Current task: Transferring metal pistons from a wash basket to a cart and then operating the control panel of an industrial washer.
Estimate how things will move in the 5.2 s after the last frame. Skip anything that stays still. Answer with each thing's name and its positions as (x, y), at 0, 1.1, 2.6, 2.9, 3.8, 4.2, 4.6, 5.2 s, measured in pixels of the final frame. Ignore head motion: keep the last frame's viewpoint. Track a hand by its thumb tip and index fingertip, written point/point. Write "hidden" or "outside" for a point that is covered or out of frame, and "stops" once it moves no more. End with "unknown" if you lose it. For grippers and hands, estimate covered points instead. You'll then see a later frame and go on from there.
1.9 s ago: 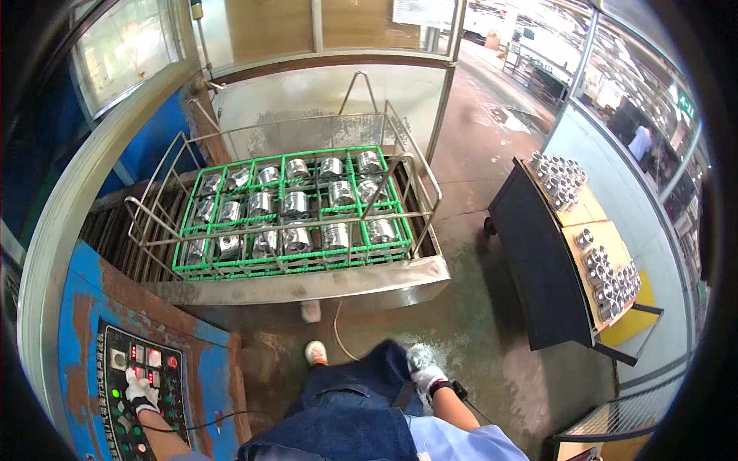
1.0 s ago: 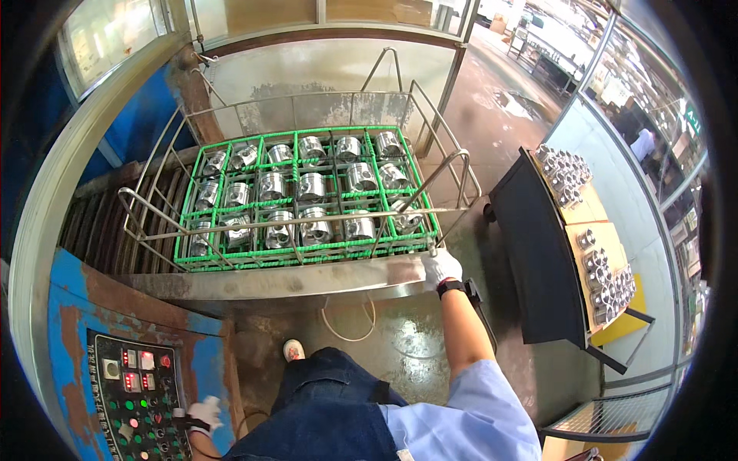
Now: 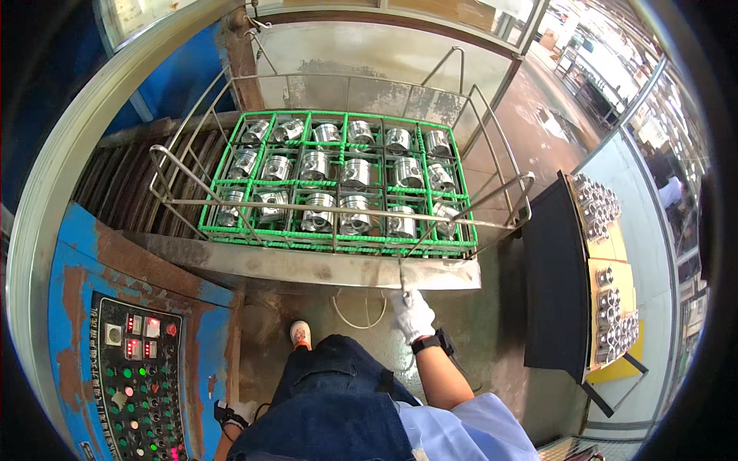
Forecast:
air blow gun: (405, 290) (317, 261) (441, 300) (465, 254) (457, 287) (347, 198) (278, 200) (255, 196)
left hand: (255, 409)/(252, 406) (250, 400)/(251, 402) (165, 174)/(165, 167) (164, 176)/(158, 187) (160, 178)/(160, 182) (167, 173)/(172, 174) (176, 175)/(173, 173) (171, 173)/(167, 174)
right hand: (384, 304)/(390, 303) (309, 271)/(325, 269) (420, 301)/(429, 304) (444, 261)/(455, 252) (452, 303)/(462, 308) (348, 196)/(370, 203) (295, 200)/(298, 198) (266, 198)/(266, 194)

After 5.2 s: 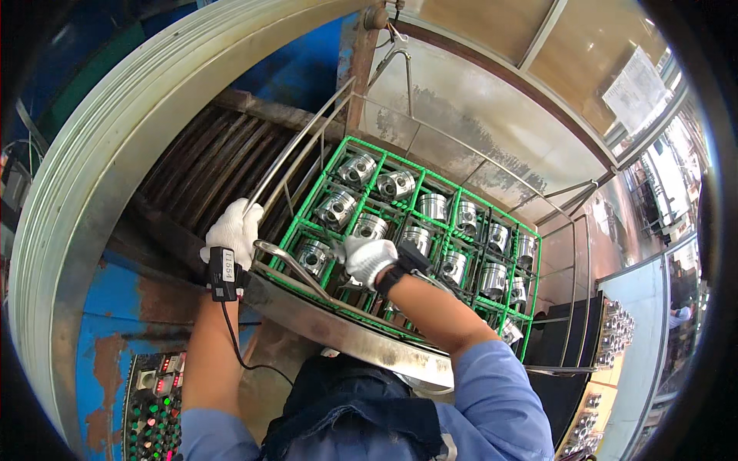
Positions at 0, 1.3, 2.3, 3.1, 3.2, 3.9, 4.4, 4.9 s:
air blow gun: (339, 249) (463, 250) (352, 201) (530, 262) (541, 272) (371, 203) (545, 285) (361, 266)
left hand: (255, 211)/(247, 205) (246, 210)/(238, 207) (252, 212)/(245, 214) (249, 211)/(241, 213) (249, 210)/(242, 215) (249, 212)/(240, 217) (251, 209)/(242, 206) (243, 198)/(244, 194)
right hand: (352, 258)/(352, 250) (461, 253)/(468, 255) (352, 209)/(362, 211) (529, 264)/(530, 271) (537, 263)/(536, 273) (360, 213)/(364, 202) (526, 289)/(532, 284) (353, 285)/(355, 270)

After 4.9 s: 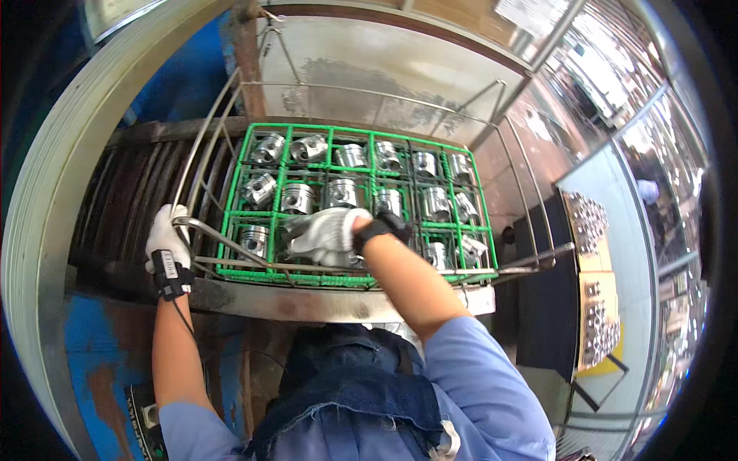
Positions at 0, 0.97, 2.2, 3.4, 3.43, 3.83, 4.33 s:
air blow gun: (295, 230) (442, 316) (418, 317) hidden hidden hidden hidden
left hand: (173, 211)/(174, 208) (155, 204)/(157, 201) (289, 391)/(276, 387) outside outside (249, 427)/(236, 415) (390, 274)/(374, 256)
right hand: (293, 250)/(294, 238) (432, 324)/(432, 310) (415, 335)/(412, 323) unknown

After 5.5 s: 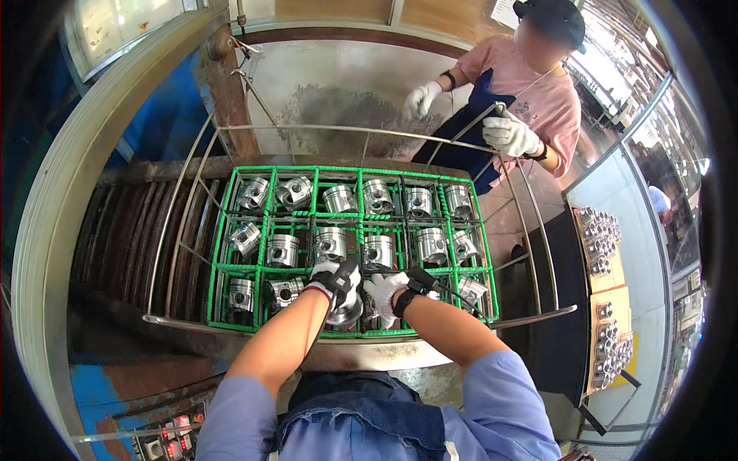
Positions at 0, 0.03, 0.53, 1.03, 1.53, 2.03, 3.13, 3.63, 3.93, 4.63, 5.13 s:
metal piston: (343, 307) (344, 302) (358, 268) (366, 274) (366, 274) (366, 274) (363, 277) (337, 252) (375, 247) (595, 323) (598, 291)
metal piston: (378, 307) (378, 306) (401, 273) (410, 269) (410, 269) (410, 269) (414, 271) (543, 428) (546, 431) (554, 435) (594, 411)
metal piston: (283, 250) (283, 250) (283, 250) (282, 251) (282, 242) (283, 231) (317, 261) (441, 282) (508, 290) (605, 296) (608, 278)
metal piston: (431, 245) (431, 245) (431, 245) (429, 242) (427, 244) (440, 249) (457, 248) (560, 377) (566, 432) (567, 437) (605, 414)
left hand: (346, 295)/(344, 288) (345, 289)/(343, 285) (357, 258)/(357, 257) (266, 225)/(269, 232) (276, 235)/(273, 232) (264, 215)/(267, 221) (360, 277)/(341, 265) (334, 237)/(336, 232) (427, 234)/(426, 222) (593, 310)/(594, 305) (597, 289)/(598, 287)
right hand: (388, 325)/(367, 291) (389, 324)/(366, 290) (408, 273)/(405, 261) (433, 264)/(432, 249) (434, 238)/(433, 235) (420, 231)/(438, 241) (431, 260)/(441, 261) (546, 414)/(556, 375) (554, 433)/(556, 431) (560, 440)/(564, 432) (599, 416)/(602, 411)

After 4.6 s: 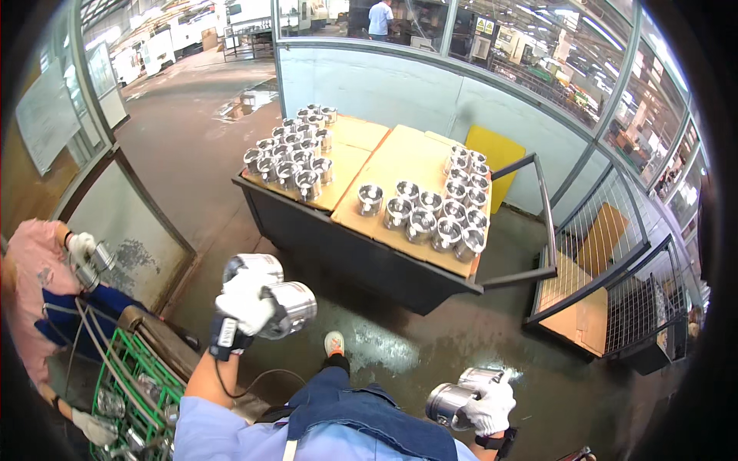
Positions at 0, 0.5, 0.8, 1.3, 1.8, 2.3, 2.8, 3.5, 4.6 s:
metal piston: (287, 309) (325, 211) (334, 205) (332, 186) stops
metal piston: (451, 406) (482, 319) (486, 240) (427, 186) hidden hidden hidden hidden hidden
metal piston: (254, 273) (325, 178) (341, 177) (348, 168) (348, 168) (348, 168) hidden hidden hidden
metal piston: (481, 381) (511, 295) (505, 216) (437, 168) hidden hidden hidden hidden hidden
metal piston: (174, 453) (174, 453) (174, 453) (174, 453) (174, 453) (174, 453) (174, 453) (174, 453) (211, 433)
left hand: (267, 299)/(269, 287) (327, 204)/(328, 200) (341, 197)/(341, 198) (324, 189)/(330, 181) (321, 273)/(315, 271) (303, 380)/(291, 377) outside unknown
right hand: (471, 398)/(467, 385) (501, 312)/(499, 300) (501, 234)/(495, 221) (433, 178)/(433, 181) (428, 192)/(433, 192) (354, 197)/(351, 171) (188, 407)/(151, 375) outside (212, 453)/(202, 437)

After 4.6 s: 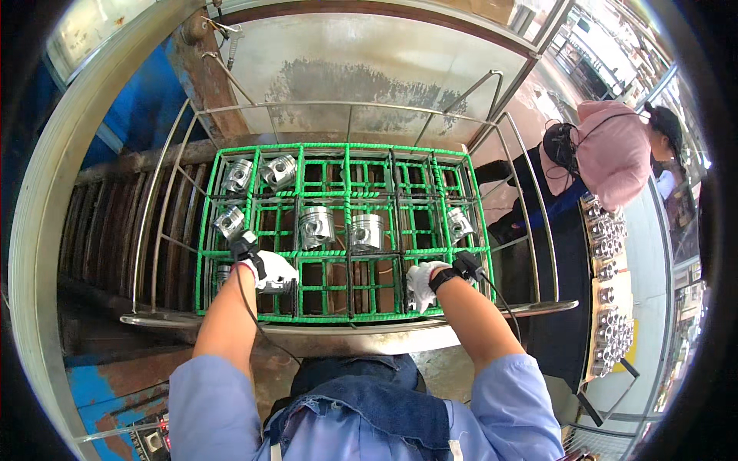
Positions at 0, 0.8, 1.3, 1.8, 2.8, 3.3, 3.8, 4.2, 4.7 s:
metal piston: (274, 280) (361, 259) (355, 260) (355, 260) (343, 255) (317, 218) (549, 352) (607, 332) (621, 294)
metal piston: (420, 293) (413, 260) (412, 261) (413, 267) (401, 252) (489, 400) (502, 426) (515, 427) (554, 411)
metal piston: (317, 226) (317, 226) (318, 224) (321, 230) (300, 226) (400, 245) (569, 273) (612, 300) (632, 271)
metal piston: (458, 224) (458, 224) (458, 224) (459, 223) (449, 230) (552, 369) (548, 433) (555, 430) (589, 410)
left hand: (297, 279)/(292, 288) (381, 264)/(374, 252) (316, 237)/(318, 216) (317, 213)/(314, 210) (336, 251)/(319, 242) (297, 194)/(304, 193) (562, 326)/(563, 329) (614, 300)/(614, 298) (623, 287)/(625, 288)
right hand: (424, 313)/(417, 289) (422, 252)/(429, 248) (422, 249)/(424, 241) (450, 225)/(449, 216) (416, 249)/(432, 240) (550, 395)/(535, 384) (539, 436)/(542, 427) (547, 432)/(552, 425) (585, 408)/(586, 405)

